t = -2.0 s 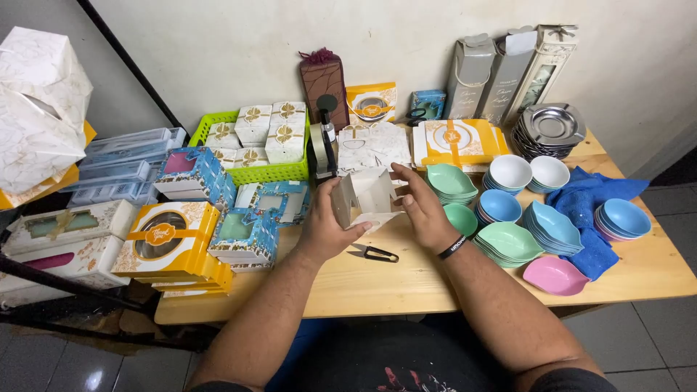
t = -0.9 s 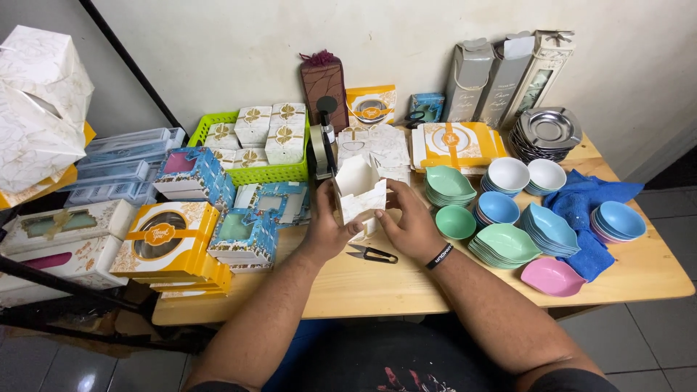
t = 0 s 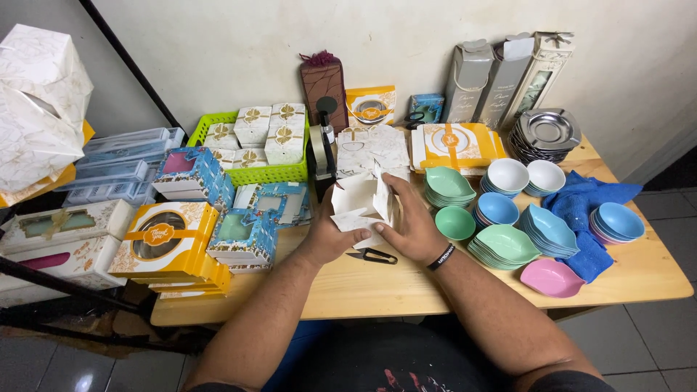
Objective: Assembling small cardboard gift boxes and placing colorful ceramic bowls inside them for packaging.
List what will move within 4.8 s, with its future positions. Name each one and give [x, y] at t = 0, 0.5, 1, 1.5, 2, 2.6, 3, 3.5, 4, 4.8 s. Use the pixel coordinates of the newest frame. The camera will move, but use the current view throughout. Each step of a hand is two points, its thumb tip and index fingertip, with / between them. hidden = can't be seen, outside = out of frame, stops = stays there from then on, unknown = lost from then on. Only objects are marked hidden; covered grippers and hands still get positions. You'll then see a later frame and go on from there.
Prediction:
small white cardboard gift box with gold print: [362, 205] [370, 213] [368, 214] [369, 219] [370, 218] [369, 223] [369, 223] [369, 223] [375, 215] [364, 206]
left hand: [372, 233]/[345, 182] [366, 231]/[350, 181] [346, 213]/[336, 198] [359, 235]/[349, 196] [367, 232]/[359, 200] [359, 225]/[359, 191] [367, 234]/[355, 206] [368, 235]/[359, 221] [378, 255]/[355, 190] [367, 236]/[348, 181]
right hand: [376, 225]/[385, 176] [380, 223]/[391, 176] [381, 223]/[393, 174] [381, 224]/[392, 174] [380, 226]/[388, 177] [374, 242]/[364, 202] [376, 234]/[373, 198] [372, 227]/[375, 190] [389, 227]/[388, 193] [374, 238]/[378, 226]

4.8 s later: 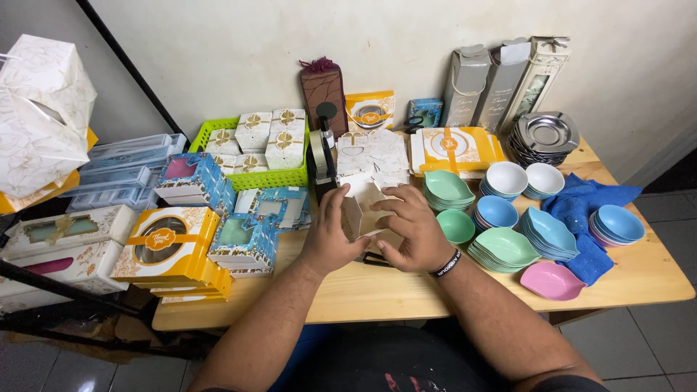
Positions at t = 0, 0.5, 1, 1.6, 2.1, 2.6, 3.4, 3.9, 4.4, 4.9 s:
small white cardboard gift box with gold print: [365, 209] [358, 204] [363, 212] [368, 215] [369, 221] [367, 222] [369, 223] [371, 227] [374, 231] [352, 206]
left hand: [368, 239]/[348, 185] [360, 232]/[336, 181] [367, 232]/[350, 187] [378, 243]/[347, 197] [377, 248]/[352, 195] [375, 244]/[352, 194] [379, 246]/[355, 213] [331, 236]/[337, 184] [333, 232]/[363, 191] [348, 212]/[342, 186]
right hand: [374, 241]/[378, 229] [379, 230]/[374, 227] [374, 233]/[373, 222] [375, 226]/[378, 196] [375, 225]/[375, 197] [375, 222]/[374, 200] [375, 230]/[375, 195] [378, 242]/[376, 184] [393, 240]/[376, 189] [396, 215]/[385, 177]

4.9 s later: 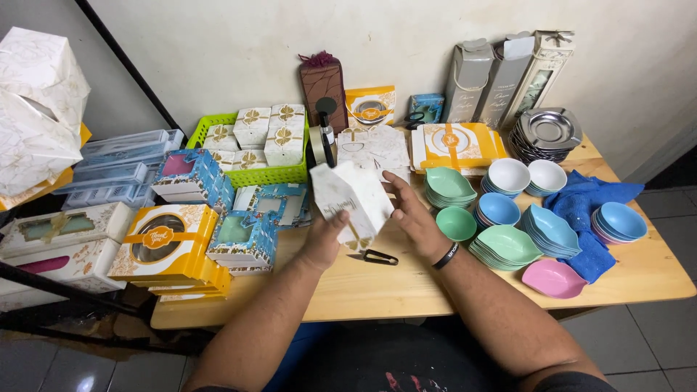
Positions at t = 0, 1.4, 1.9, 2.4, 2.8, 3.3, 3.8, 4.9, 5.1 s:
small white cardboard gift box with gold print: [352, 203] [351, 194] [359, 199] [368, 202] [377, 201] [375, 229] [372, 209] stops
left hand: [348, 209]/[342, 182] [347, 204]/[327, 187] [366, 224]/[328, 185] [358, 221]/[351, 191] [384, 238]/[355, 192] [378, 255]/[366, 194] [374, 233]/[354, 206] [366, 223]/[365, 201] [366, 223]/[364, 204]
right hand: [396, 212]/[386, 173] [382, 215]/[389, 195] [386, 222]/[384, 186] [379, 237]/[391, 193] [383, 222]/[402, 191] [395, 219]/[402, 189] [383, 215]/[388, 206] [383, 209]/[396, 210] [382, 208]/[395, 210]

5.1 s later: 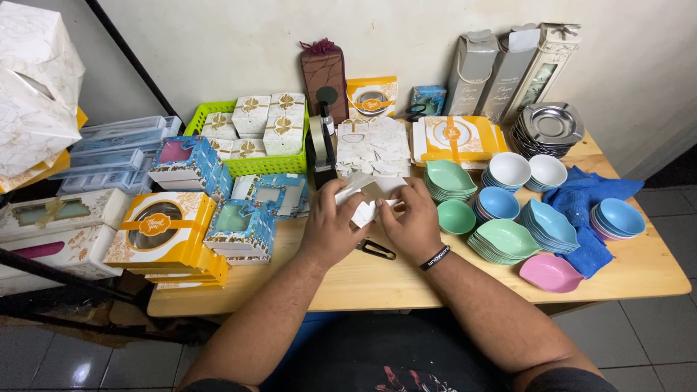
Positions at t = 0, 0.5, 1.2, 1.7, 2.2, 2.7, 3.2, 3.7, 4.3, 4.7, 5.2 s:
small white cardboard gift box with gold print: [369, 199] [369, 200] [367, 207] [369, 212] [372, 211] [367, 219] [370, 218] [372, 218] [373, 219] [370, 216] [369, 211]
left hand: [364, 216]/[364, 196] [365, 222]/[365, 196] [369, 231]/[368, 197] [373, 235]/[371, 205] [371, 235]/[370, 206] [376, 241]/[369, 202] [374, 240]/[364, 209] [376, 242]/[367, 211] [377, 243]/[368, 211] [378, 240]/[365, 207] [378, 234]/[360, 202]
right hand: [382, 200]/[395, 203] [379, 203]/[382, 202] [382, 203]/[377, 194] [393, 202]/[381, 194] [399, 193]/[389, 177] [378, 215]/[374, 202] [392, 201]/[384, 204] [395, 198]/[386, 207] [393, 198]/[388, 209] [383, 213]/[381, 207] [388, 211]/[376, 199]

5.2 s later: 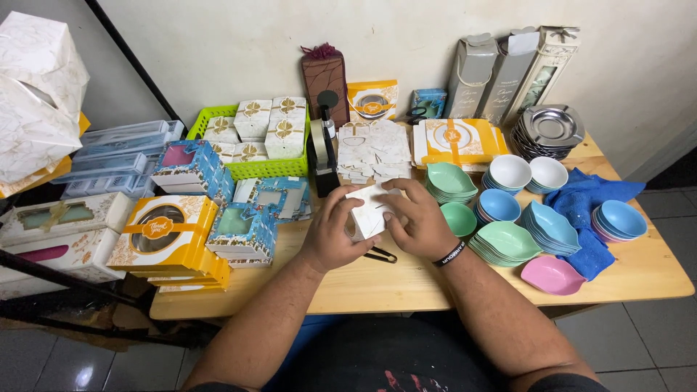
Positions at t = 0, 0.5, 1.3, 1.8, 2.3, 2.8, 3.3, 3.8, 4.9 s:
left hand: [378, 236]/[361, 204] [378, 234]/[359, 204] [380, 236]/[361, 205] [383, 239]/[375, 207] [382, 236]/[370, 207] [380, 234]/[370, 206] [382, 236]/[369, 206] [384, 235]/[364, 201] [377, 230]/[353, 197]
right hand: [389, 213]/[377, 201] [386, 214]/[387, 184] [386, 205]/[379, 177] [386, 204]/[385, 179] [379, 217]/[372, 189] [378, 215]/[378, 190] [382, 209]/[380, 189] [391, 210]/[373, 187] [379, 225]/[367, 191]

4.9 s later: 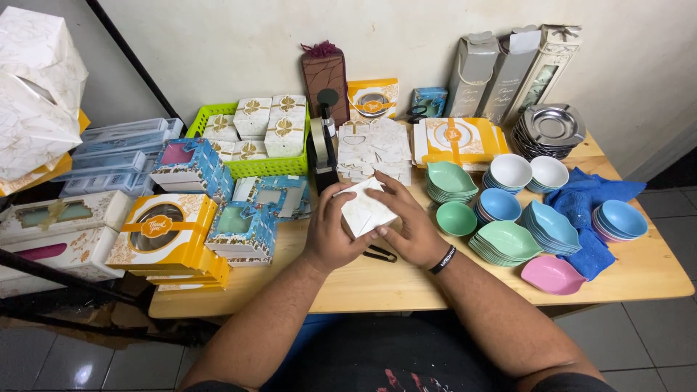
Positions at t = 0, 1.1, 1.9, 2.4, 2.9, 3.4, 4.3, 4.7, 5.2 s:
small white cardboard gift box with gold print: [366, 208] [373, 209] [376, 193] [371, 194] [374, 192] [372, 190] stops
left hand: [377, 230]/[353, 196] [344, 201]/[345, 183] [357, 218]/[360, 183] [350, 220]/[357, 192] [358, 222]/[358, 180] [356, 222]/[356, 183] [355, 217]/[357, 181] [354, 213]/[354, 186] [356, 215]/[348, 183]
right hand: [380, 225]/[367, 191] [402, 196]/[397, 198] [392, 200]/[396, 175] [387, 207]/[388, 198] [387, 206]/[389, 192] [374, 237]/[382, 239] [370, 258]/[369, 242] [369, 258]/[368, 244] [369, 257]/[363, 244]

